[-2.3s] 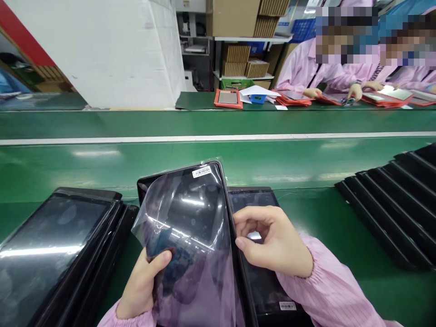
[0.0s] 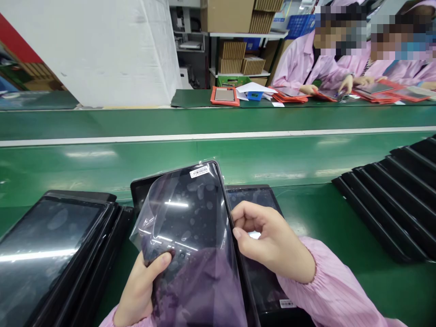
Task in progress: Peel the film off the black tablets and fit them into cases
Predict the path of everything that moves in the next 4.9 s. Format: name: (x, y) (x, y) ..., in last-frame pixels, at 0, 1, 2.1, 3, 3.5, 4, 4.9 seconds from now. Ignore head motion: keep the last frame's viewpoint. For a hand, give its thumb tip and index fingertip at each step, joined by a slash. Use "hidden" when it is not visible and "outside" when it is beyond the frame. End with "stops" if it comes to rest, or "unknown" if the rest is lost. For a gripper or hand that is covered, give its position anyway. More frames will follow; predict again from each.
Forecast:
black tablet with clear film: (192, 253) (192, 252) (198, 254) (196, 252) (202, 255) (198, 260) (191, 255)
right hand: (235, 235)/(233, 233) (237, 238)/(233, 233) (228, 217)/(244, 237) (226, 223)/(227, 233) (224, 155)/(243, 156) (125, 206)/(145, 200) (212, 309)/(193, 285)

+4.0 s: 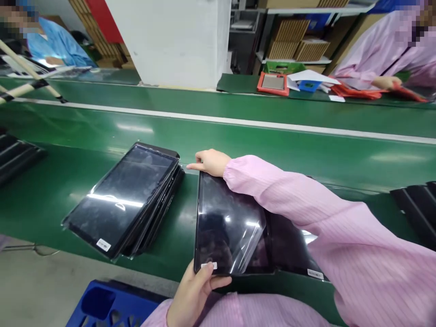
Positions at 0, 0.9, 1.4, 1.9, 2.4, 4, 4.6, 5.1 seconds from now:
black tablet with clear film: (232, 225) (234, 215) stops
right hand: (187, 166)/(198, 166) (256, 252)/(240, 233) (248, 211)/(254, 207) (269, 204)/(263, 200) (275, 210)/(261, 211) (320, 236)/(312, 225) (319, 235)/(313, 223) (295, 198)/(296, 177)

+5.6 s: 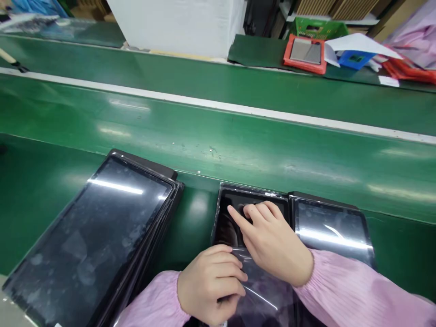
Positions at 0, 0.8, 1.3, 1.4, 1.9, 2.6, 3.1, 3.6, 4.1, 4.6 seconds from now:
black tablet with clear film: (334, 259) (334, 259) (334, 259) (334, 259) (334, 259) (334, 259) (334, 259) (334, 259) (334, 259) (341, 287)
left hand: (236, 292)/(246, 299) (239, 290)/(244, 297) (239, 224)/(236, 193) (239, 230)/(251, 209) outside (289, 321)/(270, 324) outside outside outside/(310, 305) (229, 266)/(214, 240)
right hand: (247, 229)/(230, 212) (245, 218)/(232, 200) (380, 303)/(379, 289) outside/(356, 309) outside outside (401, 300)/(361, 286) outside (379, 279)/(378, 264) (358, 262)/(359, 245)

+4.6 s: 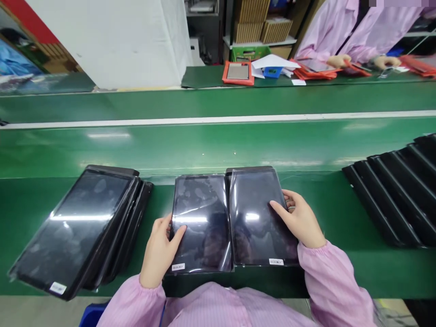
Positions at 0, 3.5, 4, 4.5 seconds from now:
black tablet with clear film: (201, 223) (195, 192) (198, 189) (209, 187)
black tablet with clear film: (262, 218) (210, 190) (210, 188) (223, 188)
right hand: (271, 200)/(279, 192) (202, 180)/(204, 155) (210, 177)/(213, 145) (219, 177)/(216, 156)

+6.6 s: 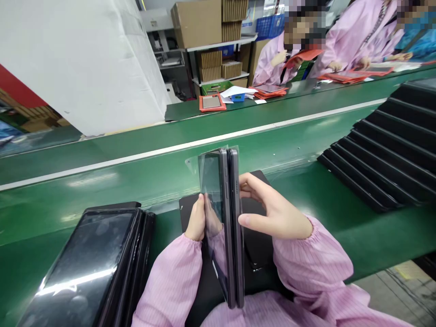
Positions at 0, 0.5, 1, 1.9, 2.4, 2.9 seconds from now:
black tablet with clear film: (221, 225) (221, 232) (215, 247) (216, 256) (217, 261) (216, 266)
black tablet with clear film: (236, 225) (239, 233) (226, 245) (228, 253) (229, 258) (228, 262)
right hand: (233, 219)/(230, 194) (230, 233)/(227, 164) (209, 233)/(213, 152) (213, 245)/(213, 155) (216, 252)/(213, 155) (222, 263)/(213, 159)

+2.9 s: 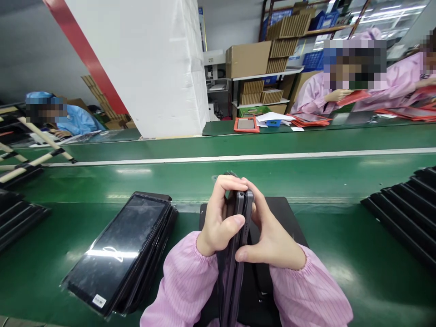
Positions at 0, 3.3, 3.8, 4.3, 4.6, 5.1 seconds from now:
black tablet with clear film: (231, 258) (250, 232) (258, 239) (263, 251) (268, 265) (265, 253)
black tablet with clear film: (240, 258) (264, 232) (275, 237) (287, 253) (292, 268) (291, 258)
left hand: (248, 221)/(246, 192) (227, 183)/(226, 195) (230, 184)/(232, 196) (230, 191)/(231, 200) (237, 193)/(241, 199) (243, 188)/(244, 197)
right hand: (235, 259)/(241, 176) (276, 240)/(261, 185) (284, 246)/(267, 190) (296, 260)/(280, 204) (303, 279)/(282, 204) (293, 253)/(285, 186)

